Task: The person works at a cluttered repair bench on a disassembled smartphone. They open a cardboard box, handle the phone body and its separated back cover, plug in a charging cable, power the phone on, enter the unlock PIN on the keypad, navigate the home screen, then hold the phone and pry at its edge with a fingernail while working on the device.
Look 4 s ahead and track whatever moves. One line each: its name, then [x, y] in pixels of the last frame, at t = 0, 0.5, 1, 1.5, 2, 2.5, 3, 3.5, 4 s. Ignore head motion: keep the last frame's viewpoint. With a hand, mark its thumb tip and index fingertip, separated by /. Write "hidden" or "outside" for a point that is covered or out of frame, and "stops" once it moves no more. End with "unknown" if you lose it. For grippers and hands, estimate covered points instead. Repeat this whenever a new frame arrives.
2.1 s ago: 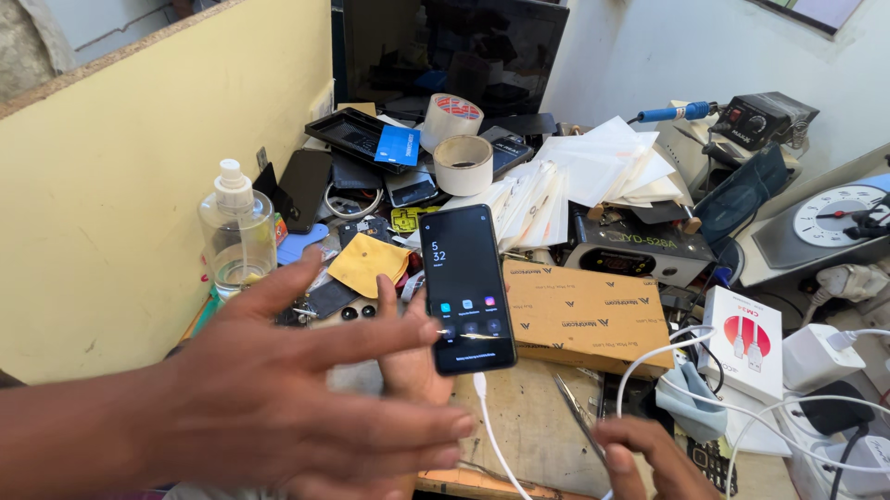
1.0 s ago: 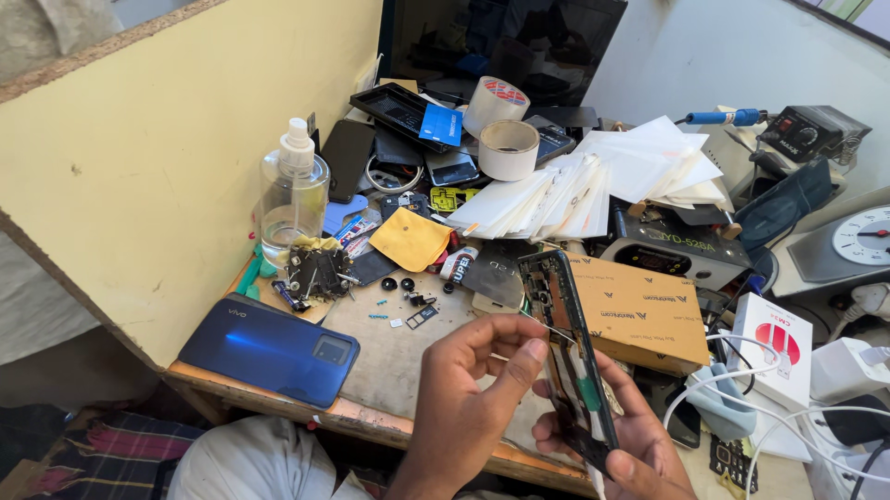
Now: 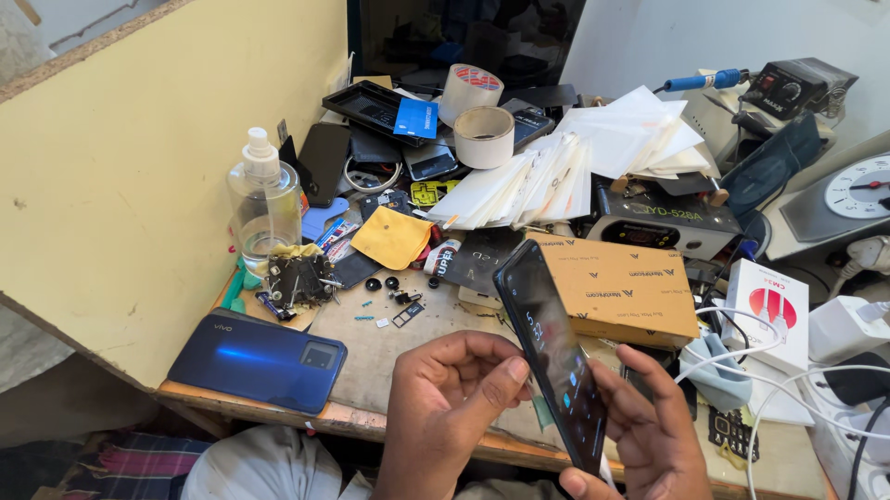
white charging cable: [608, 476] [601, 479] [618, 457] [617, 452] [613, 454] [610, 471] stops
left hand: [517, 366]/[523, 363] [539, 389]/[532, 372] [491, 345]/[493, 315] [502, 298]/[482, 300] [489, 308]/[483, 284] [488, 308]/[481, 284] [489, 312]/[485, 284] stops
right hand: [569, 468]/[625, 355] [577, 471]/[617, 361] [559, 445]/[642, 375] [550, 422]/[622, 367] [545, 426]/[629, 364] [543, 448]/[594, 425] [541, 446]/[601, 424] [538, 448]/[589, 415] [539, 450]/[607, 408]

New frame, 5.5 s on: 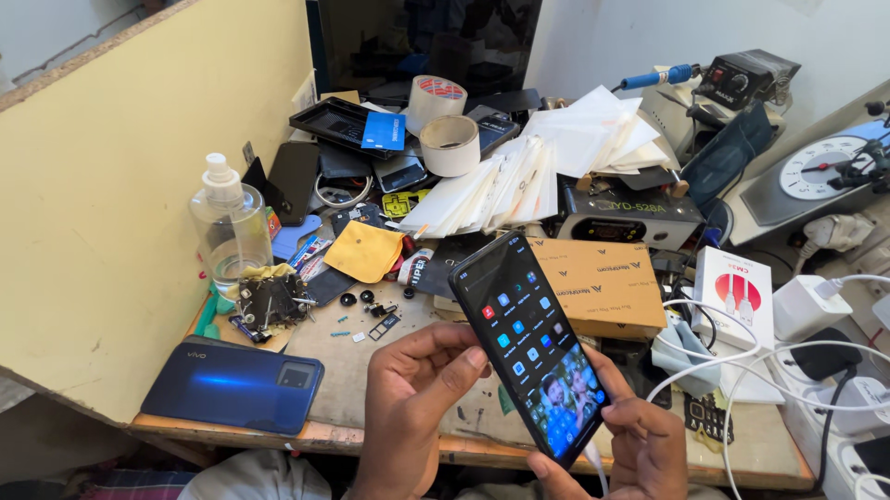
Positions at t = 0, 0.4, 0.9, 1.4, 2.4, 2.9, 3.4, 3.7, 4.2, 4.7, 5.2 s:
black smartphone without back cover: [530, 347] [517, 351] [521, 365] [522, 366] [514, 363] [520, 361] [519, 364] [519, 364] [520, 363] [509, 357] [508, 358]
white charging cable: [598, 465] [585, 469] [578, 488] [574, 491] [562, 485] stops
left hand: [477, 354]/[491, 342] [479, 344]/[478, 333] [489, 350]/[490, 336] [488, 350]/[491, 336] [478, 343]/[480, 332] [482, 343]/[485, 332] [483, 344]/[485, 335] [487, 344]/[488, 333] [485, 345]/[486, 335] [471, 340]/[471, 331] [468, 339]/[468, 330]
right hand: [532, 452]/[605, 407] [528, 463]/[589, 382] [573, 419]/[584, 358] [569, 447]/[578, 350] [578, 439]/[565, 345] [544, 403]/[559, 327] [585, 329]/[497, 294] [543, 327]/[488, 283] [596, 336]/[515, 283] [617, 425]/[559, 419] [637, 423]/[579, 400]

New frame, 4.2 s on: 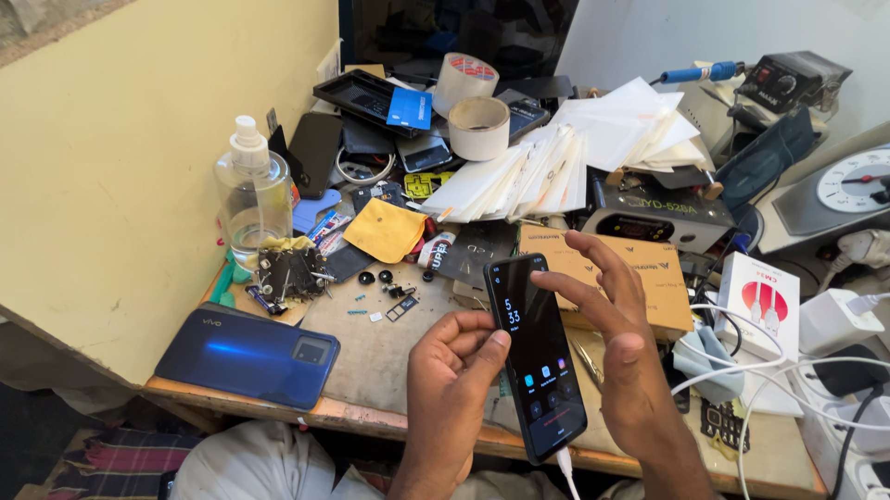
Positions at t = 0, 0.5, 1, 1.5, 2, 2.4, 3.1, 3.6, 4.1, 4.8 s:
black smartphone without back cover: [537, 357] [526, 350] [526, 351] [525, 347] [536, 343] [535, 351] [538, 354] [539, 356] [539, 358] [550, 377]
white charging cable: [569, 475] [569, 473] [570, 477] [567, 463] [589, 489] [594, 495] hidden hidden hidden hidden
left hand: [503, 335]/[504, 326] [489, 330]/[488, 320] [487, 329]/[486, 319] [488, 325]/[486, 318] [505, 338]/[513, 331] [518, 346]/[524, 344] [521, 366]/[521, 363] [527, 374]/[521, 368] [530, 376]/[524, 373] [547, 394]/[541, 382]
right hand: [634, 337]/[542, 276] [638, 427]/[574, 416] [658, 428]/[595, 399] [523, 459]/[594, 339] [560, 439]/[567, 329] [562, 448]/[571, 327] [560, 453]/[585, 329] [560, 455]/[589, 331] [565, 461]/[589, 331] [601, 486]/[567, 343]

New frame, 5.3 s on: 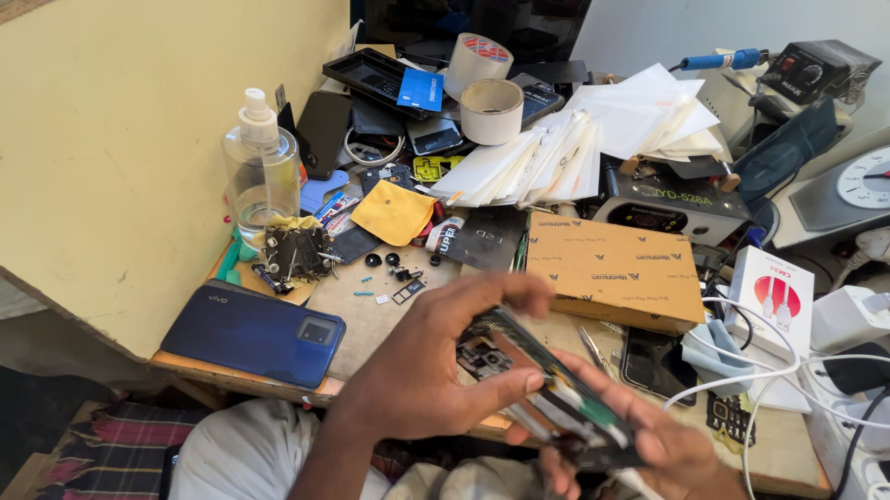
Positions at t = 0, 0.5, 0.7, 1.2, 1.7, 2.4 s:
black smartphone without back cover: [549, 389] [524, 356] [541, 363] [551, 419] [551, 408] [540, 358]
white charging cable: [641, 486] [646, 400] [639, 344] [642, 371] [639, 361] [639, 323]
left hand: [533, 381]/[541, 291] [499, 356]/[496, 336] [505, 379]/[500, 359] [521, 436]/[503, 425] [516, 425]/[514, 397] [509, 375]/[510, 349]
right hand: [647, 450]/[534, 363] [593, 364]/[565, 299] [625, 413]/[615, 386] [571, 496]/[549, 488] [553, 474]/[538, 466] [536, 380]/[544, 362]

